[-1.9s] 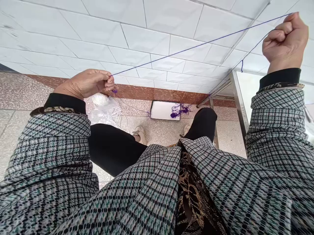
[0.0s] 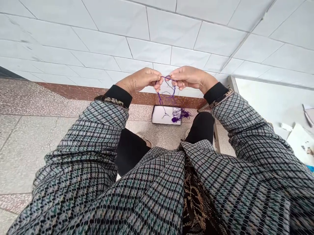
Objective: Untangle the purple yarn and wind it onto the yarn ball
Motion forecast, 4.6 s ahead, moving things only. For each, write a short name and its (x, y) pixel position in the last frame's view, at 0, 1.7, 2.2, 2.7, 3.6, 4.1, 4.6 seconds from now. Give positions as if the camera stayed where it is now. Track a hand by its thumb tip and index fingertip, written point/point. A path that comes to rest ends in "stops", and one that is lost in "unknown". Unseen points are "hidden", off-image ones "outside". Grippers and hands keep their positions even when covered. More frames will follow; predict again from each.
purple yarn: (167, 78) (153, 59) (159, 57) (168, 61) (181, 70) (168, 81) (181, 64)
left hand: (164, 82)/(159, 85) (135, 55)/(130, 65) unknown
right hand: (162, 81)/(171, 79) (161, 63)/(174, 71) (183, 58)/(189, 66) (162, 58)/(172, 68) unknown

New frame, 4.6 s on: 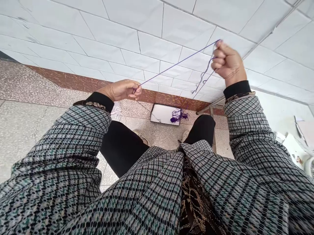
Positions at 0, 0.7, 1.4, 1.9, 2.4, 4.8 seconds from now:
purple yarn: (179, 63) (194, 71) (197, 79) (169, 92) (176, 83) (166, 86)
left hand: (142, 91)/(134, 92) (113, 104)/(106, 103) (109, 103)/(97, 105) (159, 91)/(158, 96) (138, 90)/(134, 93) (116, 89)/(116, 84)

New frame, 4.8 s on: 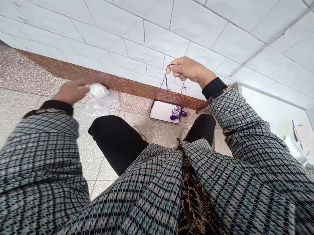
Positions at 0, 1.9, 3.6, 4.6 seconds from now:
purple yarn: (167, 80) (195, 53) hidden (177, 62)
right hand: (164, 69)/(170, 71) (211, 37)/(208, 43) unknown

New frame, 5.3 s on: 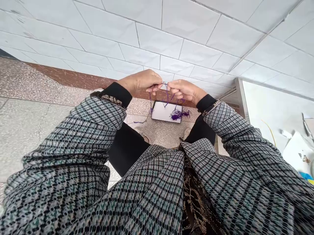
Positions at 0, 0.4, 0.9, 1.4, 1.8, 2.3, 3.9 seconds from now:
purple yarn: (166, 91) (182, 67) (185, 77) (196, 93) (163, 93) (188, 70) (186, 78)
left hand: (162, 87)/(158, 91) (137, 91)/(134, 90) (91, 89)/(85, 86) unknown
right hand: (163, 82)/(168, 87) (222, 49)/(227, 53) (279, 70)/(280, 69) (212, 59)/(212, 63) (158, 85)/(166, 86) (238, 42)/(243, 50) (186, 57)/(189, 58)

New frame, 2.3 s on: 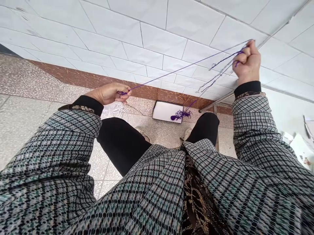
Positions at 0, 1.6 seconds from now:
purple yarn: (191, 65) (190, 73)
left hand: (129, 95)/(127, 94) (134, 91)/(132, 81)
right hand: (246, 34)/(251, 43) (190, 49)/(193, 51)

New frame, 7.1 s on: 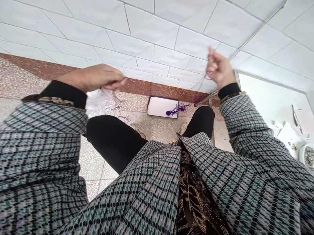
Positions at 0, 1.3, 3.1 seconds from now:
purple yarn: (184, 98) (182, 90) (184, 66)
left hand: (123, 82)/(114, 85) (111, 88)/(97, 92) (125, 88)/(117, 89)
right hand: (202, 54)/(203, 54) (211, 53)/(219, 62) (228, 58)/(230, 59)

